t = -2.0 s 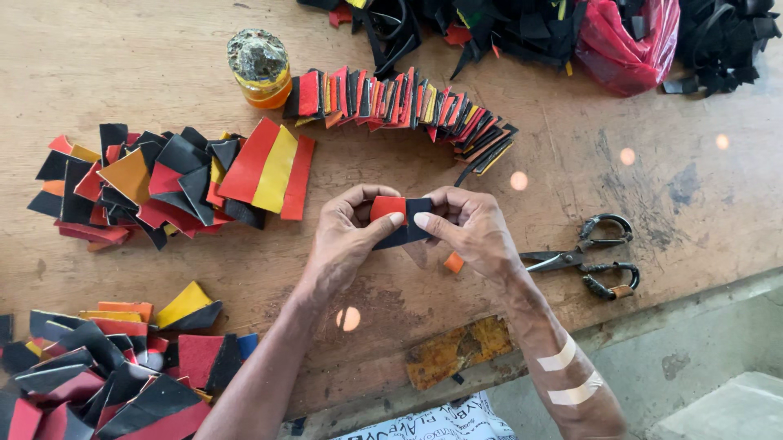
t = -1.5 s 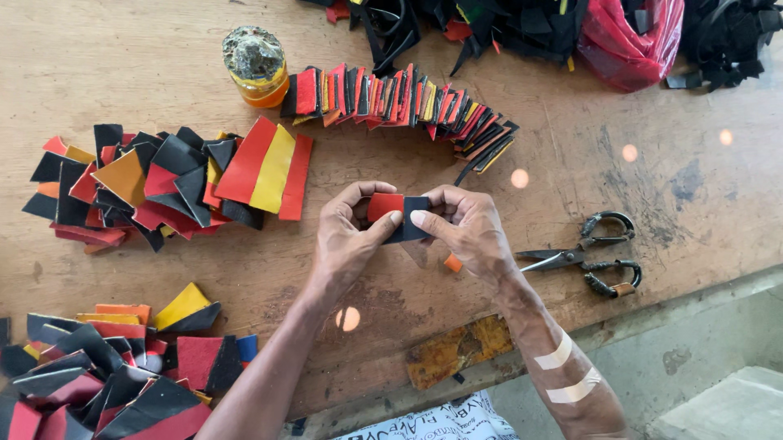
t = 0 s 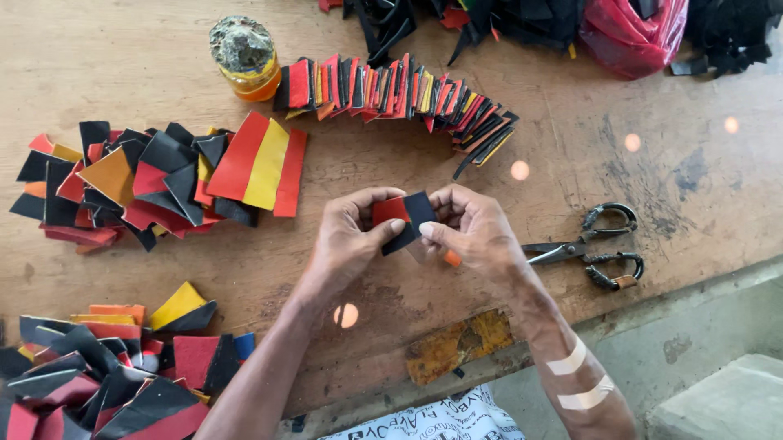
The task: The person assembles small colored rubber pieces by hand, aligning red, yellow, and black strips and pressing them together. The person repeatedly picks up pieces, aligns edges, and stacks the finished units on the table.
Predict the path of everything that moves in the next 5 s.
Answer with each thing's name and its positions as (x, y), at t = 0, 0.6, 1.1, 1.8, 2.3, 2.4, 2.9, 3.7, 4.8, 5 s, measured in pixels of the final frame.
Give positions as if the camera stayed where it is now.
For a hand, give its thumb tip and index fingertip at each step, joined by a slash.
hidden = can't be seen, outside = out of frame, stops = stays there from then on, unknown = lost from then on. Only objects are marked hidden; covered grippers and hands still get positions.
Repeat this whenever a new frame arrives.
red and black rubber patch: (403, 220) (401, 221) (393, 232) (393, 232) (395, 231) (395, 230) (393, 233) (402, 258) (417, 253) (415, 249)
small orange pressing tool: (451, 258) (460, 255) (437, 247) (407, 236) (410, 248) (410, 251) (415, 252) (389, 236) (442, 204) (474, 207)
left hand: (403, 225)/(404, 199) (385, 241)/(384, 198) (389, 265)/(391, 244) (387, 270)/(388, 253) (387, 270)/(387, 252) (387, 268)/(388, 248) (386, 267)/(371, 199) (384, 267)/(354, 186) (390, 266)/(387, 240) (410, 257)/(399, 203)
right hand: (419, 223)/(418, 205) (471, 255)/(465, 239) (407, 223)/(413, 221) (405, 229)/(418, 229) (407, 231)/(417, 231) (409, 240)/(421, 239) (423, 261)/(435, 260) (381, 241)/(390, 230) (438, 198)/(441, 195) (479, 205)/(486, 188)

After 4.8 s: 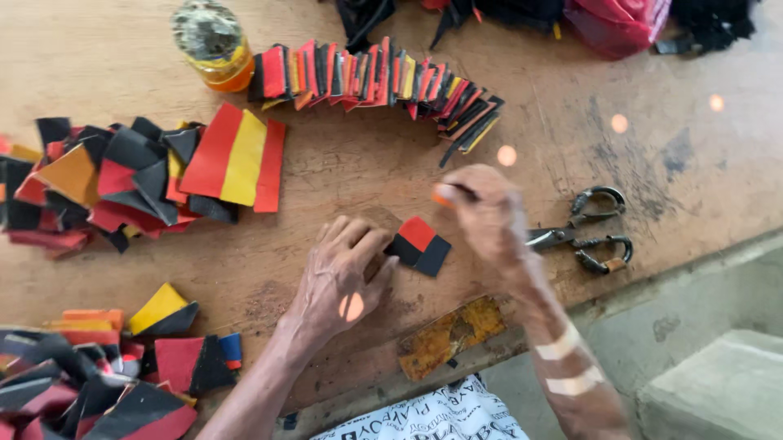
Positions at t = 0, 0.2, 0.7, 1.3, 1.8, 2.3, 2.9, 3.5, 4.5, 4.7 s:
red and black rubber patch: (418, 247) (416, 243) (260, 170) (234, 163) stops
small orange pressing tool: (443, 197) (475, 200) (481, 198) (502, 210) stops
yellow rubber triangle: hidden hidden hidden hidden (494, 130) (508, 177) (433, 258) (431, 201) (413, 196) (413, 197)
brown and black triangle-patterned rubber piece: hidden hidden hidden hidden hidden hidden (403, 200) (377, 196) (381, 204) (381, 203)
left hand: (392, 260)/(389, 234) (412, 251)/(401, 197) (259, 159)/(250, 171) (308, 182)/(291, 127) (467, 150)/(481, 93) (458, 167)/(483, 116) (399, 204)/(393, 181) (385, 200)/(388, 172) (383, 203)/(393, 180) (383, 203)/(393, 181)
right hand: (438, 190)/(441, 187) (479, 197)/(486, 180) (484, 195)/(490, 180) (477, 152)/(508, 117) (477, 155)/(490, 110) (528, 187)/(536, 171) (423, 246)/(433, 248) (442, 209)/(431, 186) (418, 199)/(415, 179) (417, 200)/(416, 178)

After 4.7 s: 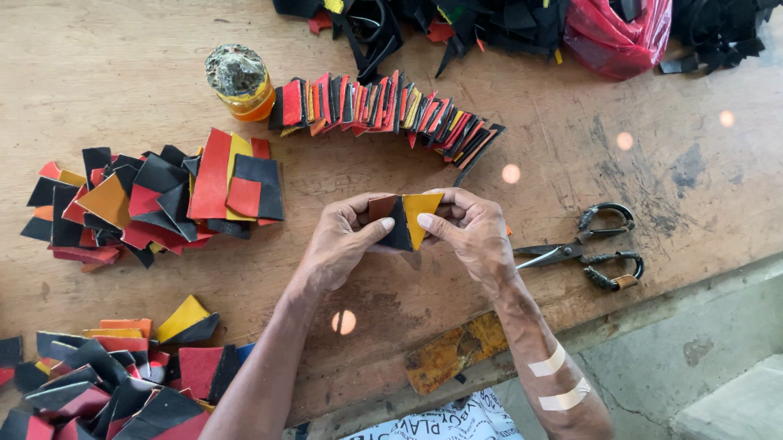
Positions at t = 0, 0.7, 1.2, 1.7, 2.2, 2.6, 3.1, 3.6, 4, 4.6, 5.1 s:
yellow rubber triangle: (420, 215) (420, 218) (421, 225) (418, 230) (422, 230) (423, 231) (420, 230) (421, 219) (428, 210) (433, 217) (434, 217)
left hand: (390, 222)/(400, 201) (393, 219)/(401, 202) (392, 218)/(402, 215) (398, 216)/(403, 216) (398, 225)/(404, 212) (397, 227)/(405, 211) (399, 223)/(403, 208) (397, 235)/(398, 197) (408, 232)/(402, 197) (413, 250)/(419, 220) (413, 246)/(418, 217)
right hand: (423, 218)/(423, 198) (421, 219)/(421, 201) (419, 212)/(420, 210) (414, 217)/(417, 219) (418, 222)/(418, 217) (417, 225)/(417, 221) (414, 223)/(418, 221) (422, 233)/(419, 226) (424, 225)/(424, 218) (430, 234)/(422, 230) (431, 242)/(422, 231)

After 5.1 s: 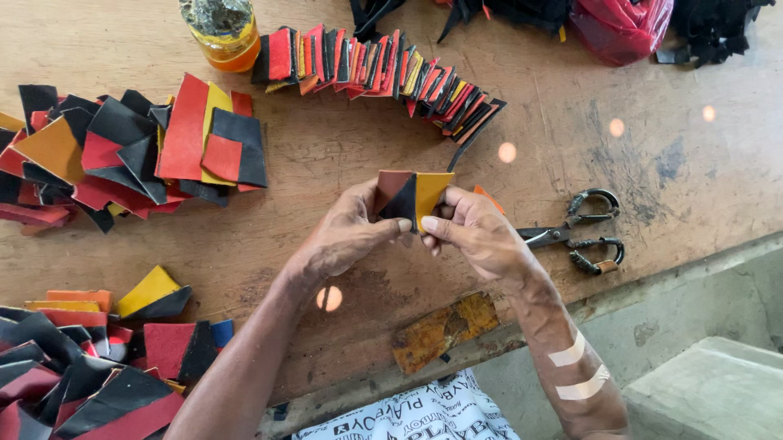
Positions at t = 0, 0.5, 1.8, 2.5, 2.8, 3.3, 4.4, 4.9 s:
small orange pressing tool: (486, 198) (486, 198) (486, 198) (486, 198) (495, 197) (418, 225) (390, 188) (427, 245)
yellow rubber triangle: (431, 194) (433, 196) (432, 189) (434, 198) (422, 200) (417, 199) hidden (413, 201)
brown and black triangle-patterned rubber piece: (396, 199) (397, 199) (395, 192) (401, 204) (404, 216) (400, 221) (392, 221) (392, 216)
left hand: (410, 223)/(415, 193) (408, 226)/(415, 197) (412, 216)/(414, 190) (415, 209)/(420, 197) (412, 219)/(397, 190) (392, 251)/(398, 226) (388, 249)/(389, 225) (384, 251)/(390, 225)
right hand: (426, 221)/(415, 208) (427, 223)/(419, 209) (423, 222)/(425, 209) (427, 214)/(421, 199) (497, 193)/(508, 174) (418, 224)/(426, 221) (396, 201)/(406, 201) (428, 249)/(442, 248)

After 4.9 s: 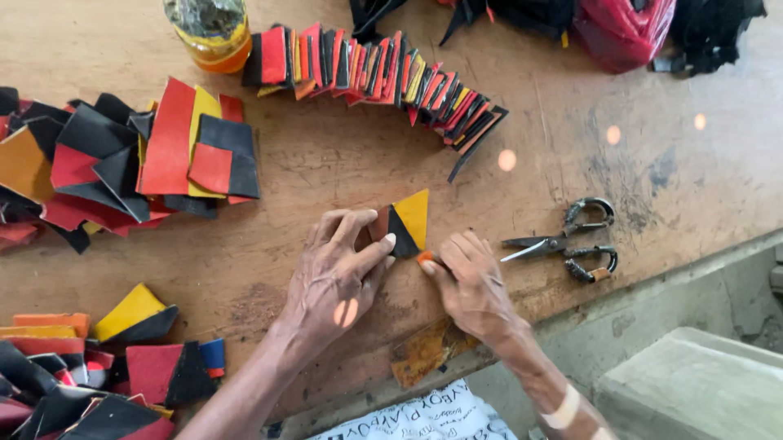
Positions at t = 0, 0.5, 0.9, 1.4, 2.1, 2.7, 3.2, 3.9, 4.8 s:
small orange pressing tool: (426, 258) (404, 217) (435, 249) (402, 245) (381, 220) (429, 173) (485, 236) (488, 217) (490, 243)
yellow rubber triangle: (414, 215) (407, 207) (411, 213) (408, 215) (400, 195) (409, 208) (426, 217) (253, 137) (235, 150)
brown and black triangle-patterned rubber piece: (393, 231) (390, 234) (404, 247) (397, 243) (402, 242) (406, 241) (423, 250) hidden (198, 165)
long tapered black rubber strip: (475, 145) (475, 145) (475, 145) (475, 145) (475, 145) (475, 145) (475, 145) (475, 145) (483, 124)
left hand: (384, 267)/(390, 241) (386, 264)/(391, 240) (368, 278)/(389, 242) (376, 277)/(385, 254) (379, 270)/(381, 259) (379, 263)/(379, 256) (417, 259)/(398, 228) (238, 127)/(243, 96) (470, 150)/(499, 107)
right hand: (427, 260)/(440, 260) (404, 225)/(418, 224) (436, 252)/(447, 260) (392, 238)/(400, 233) (387, 228)/(401, 231) (428, 173)/(442, 184) (486, 244)/(495, 240) (484, 221)/(493, 209) (486, 163)/(500, 126)

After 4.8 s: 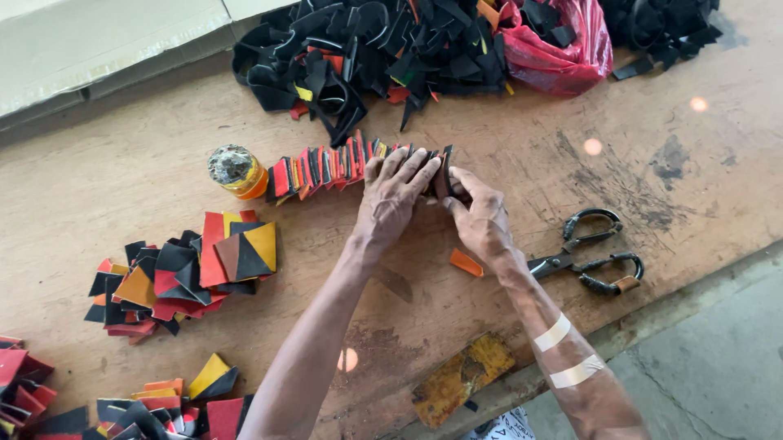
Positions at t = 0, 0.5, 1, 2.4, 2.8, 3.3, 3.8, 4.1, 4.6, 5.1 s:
brown rubber strip with black side: (443, 175) (463, 201) (394, 267) (360, 258) (359, 269) (356, 270) (361, 274) (361, 272) (361, 276) (359, 265)
long tapered black rubber strip: (448, 172) (471, 203) (397, 281) (391, 263) (389, 279) (388, 280) (393, 279) (397, 275) (398, 282) (398, 271)
left hand: (430, 195)/(437, 157) (408, 212)/(433, 171) (392, 269)/(397, 252) (361, 253)/(364, 236) (367, 257)/(374, 255) (361, 253)/(371, 253) (365, 259)/(375, 256) (361, 262)/(366, 247) (364, 262)/(369, 250) (366, 268)/(359, 229)
right hand: (448, 200)/(447, 169) (482, 221)/(482, 202) (410, 283)/(397, 271) (385, 261)/(383, 248) (379, 248)/(377, 239) (377, 247)/(375, 238) (375, 247)/(375, 240) (381, 256)/(379, 247) (379, 259)/(379, 255) (384, 265)/(386, 269)

